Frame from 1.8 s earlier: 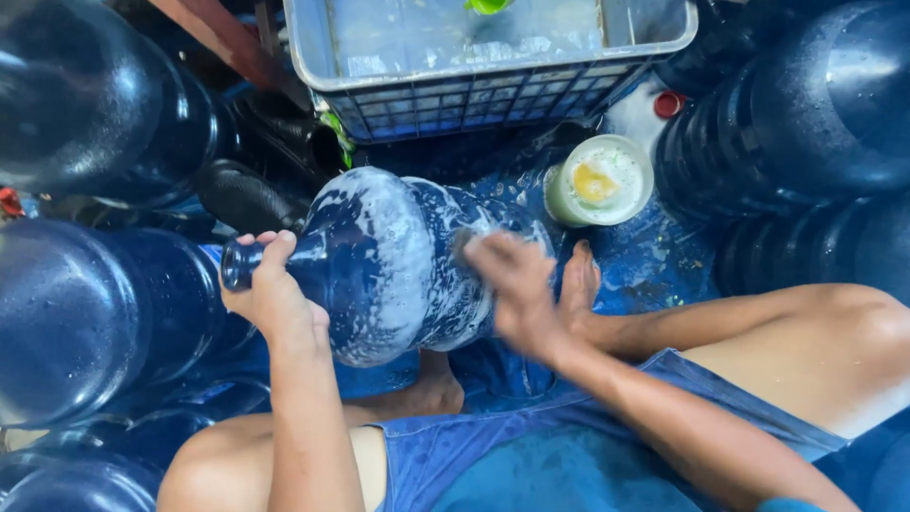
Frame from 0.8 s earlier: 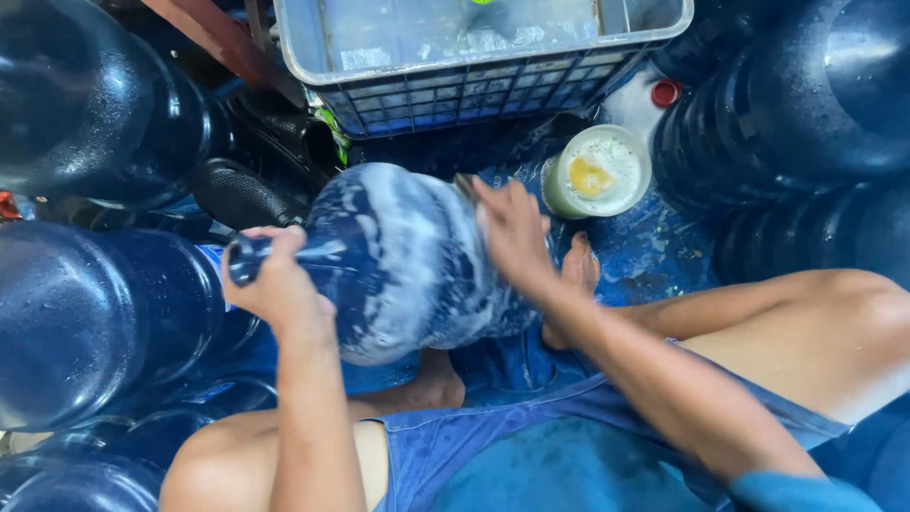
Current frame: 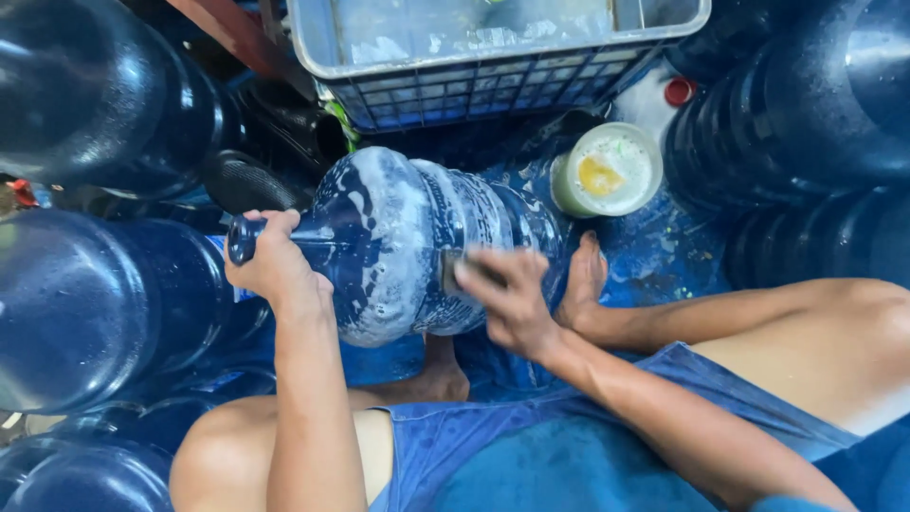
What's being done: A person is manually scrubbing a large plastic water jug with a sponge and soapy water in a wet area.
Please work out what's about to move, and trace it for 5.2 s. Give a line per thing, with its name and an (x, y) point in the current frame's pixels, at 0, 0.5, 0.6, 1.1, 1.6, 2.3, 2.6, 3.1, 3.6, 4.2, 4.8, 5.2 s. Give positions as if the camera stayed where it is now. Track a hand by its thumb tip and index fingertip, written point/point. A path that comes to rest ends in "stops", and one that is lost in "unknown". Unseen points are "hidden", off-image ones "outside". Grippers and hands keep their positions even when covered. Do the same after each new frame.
dark scrubbing sponge: (456, 272) (458, 266) (461, 289) (485, 260) (485, 251) (480, 212) (500, 216) (483, 190) (504, 207) (501, 273) (462, 248) (474, 199)
left hand: (296, 214)/(251, 217) (302, 212)/(260, 214) (300, 216)/(275, 216) (304, 227)/(263, 226) (303, 216)/(247, 209) (312, 214)/(259, 206) (309, 217)/(269, 218) (336, 236)/(287, 226) (321, 225)/(279, 216) (316, 231)/(276, 219) (325, 230)/(283, 217) (315, 239)/(272, 223)
right hand: (496, 288)/(462, 266) (456, 288)/(455, 242) (455, 312)/(462, 262) (506, 278)/(480, 248) (515, 264)/(485, 242) (514, 246)/(480, 220) (514, 237)/(498, 204) (492, 204)/(486, 185) (517, 241)/(503, 208) (523, 281)/(495, 254) (459, 271)/(465, 224) (496, 225)/(471, 197)

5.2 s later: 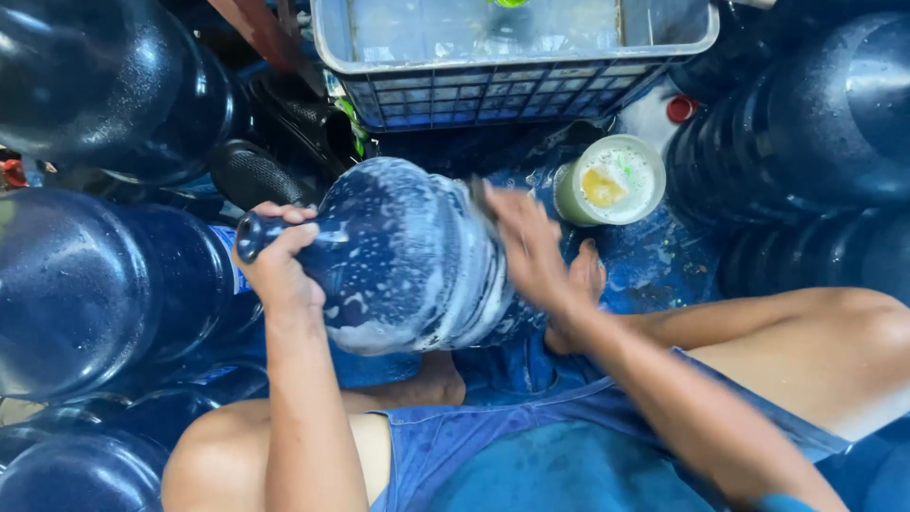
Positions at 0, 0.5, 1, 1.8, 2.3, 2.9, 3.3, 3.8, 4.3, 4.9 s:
soapy blue water jug: (412, 256) (423, 252) (429, 250) (431, 263) (433, 272) (432, 271) (430, 262) (417, 260) (428, 249) (419, 253)
dark scrubbing sponge: (482, 201) (497, 262) (507, 295) (496, 230) (498, 212) (473, 198) (540, 213) (590, 175) (533, 249) (533, 227)
left hand: (323, 236)/(281, 218) (335, 253)/(289, 230) (321, 200)/(281, 194) (352, 238)/(307, 221) (350, 242)/(309, 227) (350, 241)/(309, 231) (326, 234)/(288, 226) (289, 239)/(252, 243) (304, 240)/(263, 236) (281, 215)/(239, 229)
right hand: (503, 227)/(479, 198) (527, 272)/(505, 248) (500, 317)/(511, 275) (530, 250)/(503, 216) (522, 222)/(498, 194) (483, 216)/(479, 192) (564, 233)/(543, 205) (595, 195)/(592, 174) (525, 267)/(535, 234) (535, 255)/(531, 224)

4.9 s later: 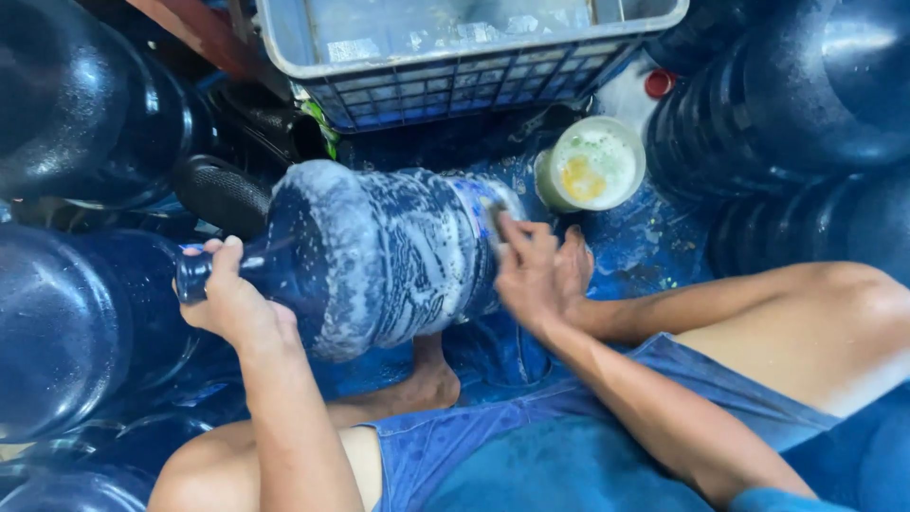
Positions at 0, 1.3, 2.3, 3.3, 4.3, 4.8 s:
dark scrubbing sponge: (496, 222) (476, 214) (467, 263) (461, 228) (485, 221) (513, 217)
left hand: (229, 234)/(187, 252) (234, 231)/(183, 251) (226, 226)/(186, 240) (238, 232)/(195, 235) (260, 228)/(205, 233) (282, 252)/(223, 238)
right hand: (502, 249)/(494, 219) (488, 235)/(481, 203) (491, 274)/(469, 254) (481, 243)/(457, 217) (485, 238)/(482, 212) (513, 244)/(504, 210)

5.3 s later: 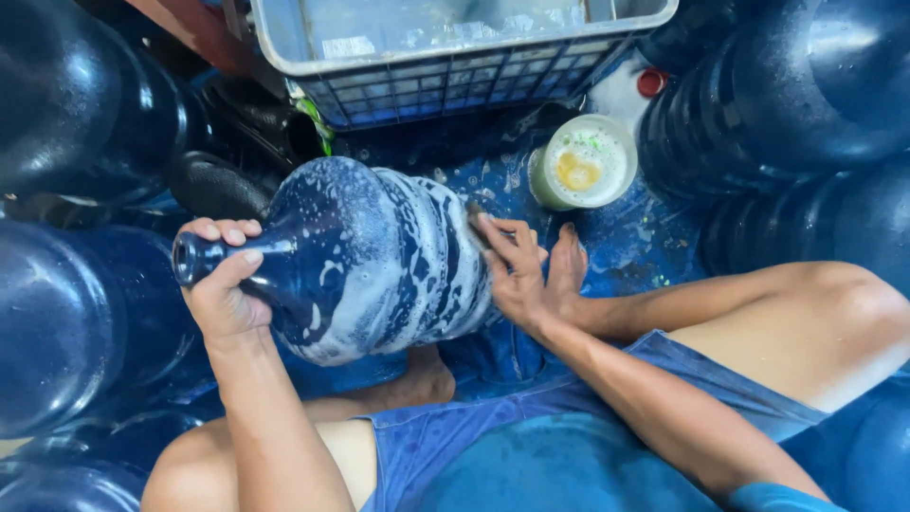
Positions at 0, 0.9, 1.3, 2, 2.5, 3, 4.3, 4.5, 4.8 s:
soapy blue water jug: (364, 260) (368, 273) (368, 267) (382, 266) (390, 276) (384, 269) (375, 255) (379, 261) (377, 246)
dark scrubbing sponge: (481, 223) (483, 264) (486, 270) (484, 218) (481, 211) (483, 213) (567, 154) (564, 168) (479, 182)
left hand: (269, 265)/(209, 249) (247, 239)/(201, 240) (256, 243)/(203, 234) (285, 246)/(227, 230) (289, 260)/(232, 243) (270, 246)/(218, 233) (229, 256)/(190, 258) (237, 264)/(194, 264) (282, 278)/(223, 266)
right hand: (495, 252)/(480, 217) (483, 278)/(484, 242) (481, 292)/(481, 253) (500, 237)/(482, 202) (497, 216)/(471, 194) (503, 235)/(480, 203) (565, 166)/(559, 146) (563, 180)/(556, 163) (496, 199)/(494, 170)

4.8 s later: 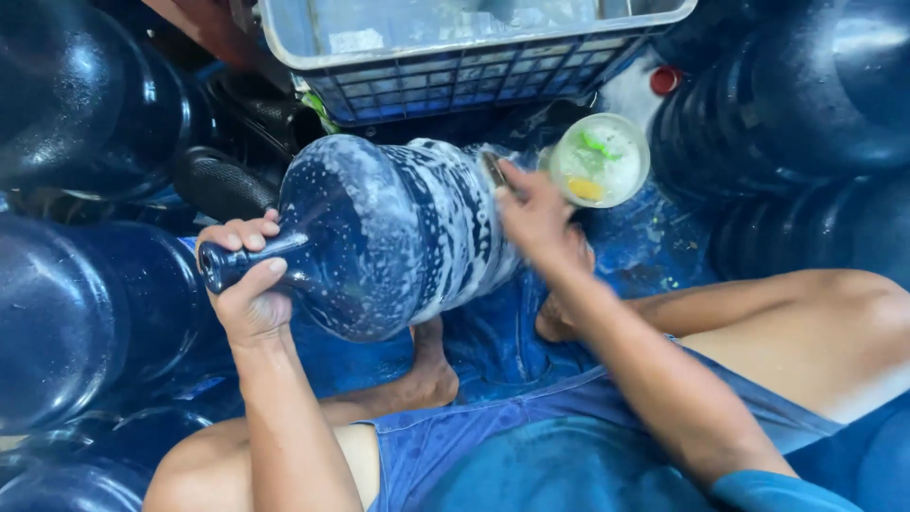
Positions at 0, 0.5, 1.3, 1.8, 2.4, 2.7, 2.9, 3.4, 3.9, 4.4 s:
soapy blue water jug: (390, 233) (406, 256) (449, 224) (504, 225) (429, 202) (399, 189) (394, 188) (394, 187) (405, 200) (403, 201)
dark scrubbing sponge: (495, 174) (498, 179) (550, 151) (618, 115) (568, 149) (546, 164) (512, 239) (514, 141) (461, 205) (506, 235)
left hand: (291, 261)/(232, 246) (288, 236)/(240, 232) (213, 244)/(222, 241) (274, 211)/(288, 179) (435, 214)/(395, 130) (425, 184)/(365, 117) (423, 177)/(366, 111) (429, 182)/(378, 112) (419, 183)/(410, 115) (413, 186)/(405, 114)
right hand: (511, 191)/(511, 162) (510, 184)/(500, 168) (617, 114)/(597, 112) (605, 130)/(622, 84) (579, 164)/(582, 148) (554, 200)/(562, 138) (522, 253)/(522, 220) (523, 209)/(507, 168) (502, 217)/(457, 188) (523, 262)/(508, 235)

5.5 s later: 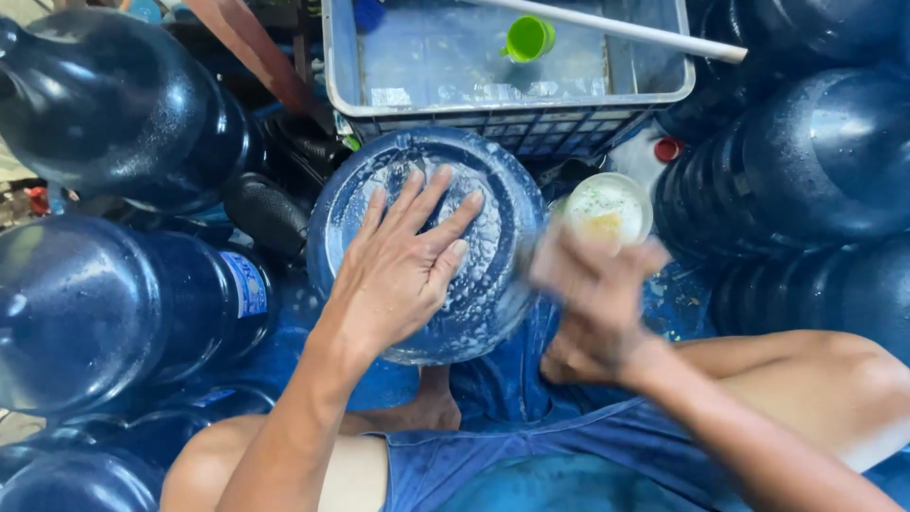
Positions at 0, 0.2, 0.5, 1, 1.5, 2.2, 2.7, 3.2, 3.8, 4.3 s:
soapy blue water jug: (427, 245) (431, 243) (436, 252) (429, 250) (413, 241) (403, 228) (402, 247) (414, 245) (444, 262) (486, 301)
dark scrubbing sponge: (532, 262) (473, 314) (472, 309) (568, 243) (516, 307) (447, 326) (527, 245) (509, 264) (520, 233) (530, 258)
left hand: (460, 244)/(477, 194) (463, 248)/(485, 200) (459, 244)/(463, 182) (451, 236)/(453, 178) (441, 231)/(445, 177) (437, 188)/(410, 155) (430, 220)/(426, 174) (449, 236)/(460, 187) (476, 271)/(503, 223) (451, 260)/(449, 196)
right hand: (551, 277)/(527, 254) (523, 328)/(475, 296) (545, 341)/(483, 297) (553, 284)/(566, 251) (530, 305)/(528, 286) (460, 330)/(445, 336) (526, 270)/(520, 247) (519, 329)/(495, 290) (557, 291)/(506, 247) (590, 302)/(523, 262)

